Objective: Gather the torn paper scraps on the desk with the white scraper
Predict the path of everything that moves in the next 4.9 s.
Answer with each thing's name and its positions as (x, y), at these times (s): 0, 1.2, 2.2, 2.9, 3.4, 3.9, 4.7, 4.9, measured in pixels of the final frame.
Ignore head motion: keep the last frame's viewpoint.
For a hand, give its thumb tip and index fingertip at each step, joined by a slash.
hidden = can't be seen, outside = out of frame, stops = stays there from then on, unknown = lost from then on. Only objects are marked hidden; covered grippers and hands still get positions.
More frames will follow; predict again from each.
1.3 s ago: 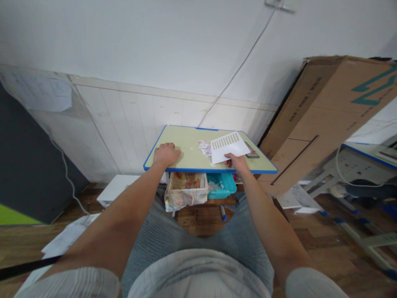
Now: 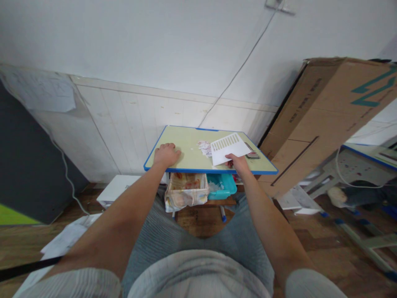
right hand: (225, 156)/(228, 157) (227, 157)/(231, 155) (217, 151)/(220, 153) (217, 151)/(220, 154) (220, 153)/(222, 155) stops

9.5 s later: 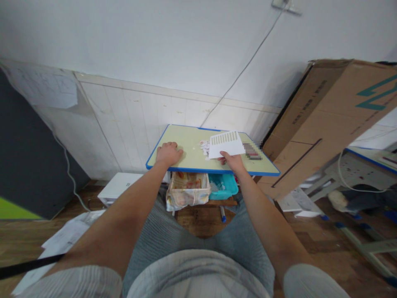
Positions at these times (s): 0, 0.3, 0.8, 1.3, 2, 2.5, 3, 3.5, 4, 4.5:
white slotted scraper: (226, 145) (228, 143) (225, 145) (223, 147) (219, 150) (222, 141) (210, 136) stops
right hand: (218, 152)/(221, 154) (219, 150)/(222, 153) (218, 152)/(221, 155) (216, 154)/(220, 157) (213, 158)/(216, 159) (212, 144)/(215, 145) (202, 142)/(202, 142) (200, 146)/(199, 147) (204, 146)/(203, 148) (205, 147)/(205, 150)

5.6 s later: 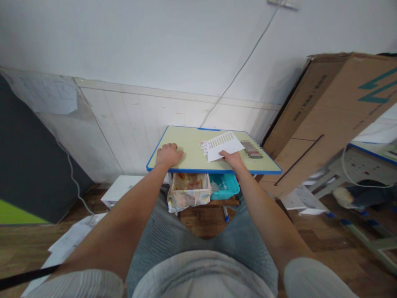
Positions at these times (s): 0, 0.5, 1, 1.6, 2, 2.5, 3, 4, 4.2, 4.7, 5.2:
white slotted scraper: (223, 146) (224, 148) (226, 148) (225, 149) (226, 149) (235, 143) (230, 145) (234, 146) (233, 146) stops
right hand: (219, 153)/(220, 145) (221, 155)/(223, 151) (224, 155)/(227, 155) (225, 155)/(226, 155) (225, 156)/(227, 154) (228, 150)/(231, 150) (224, 152)/(228, 155) (228, 152)/(231, 151) (228, 152)/(230, 152) (228, 153)/(230, 152) (224, 153)/(229, 154)

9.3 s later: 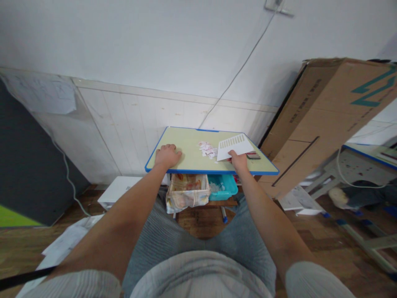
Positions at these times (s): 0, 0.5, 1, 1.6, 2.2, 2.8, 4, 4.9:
white slotted scraper: (234, 147) (234, 147) (230, 147) (226, 150) (226, 151) (227, 150) (227, 146) (231, 146)

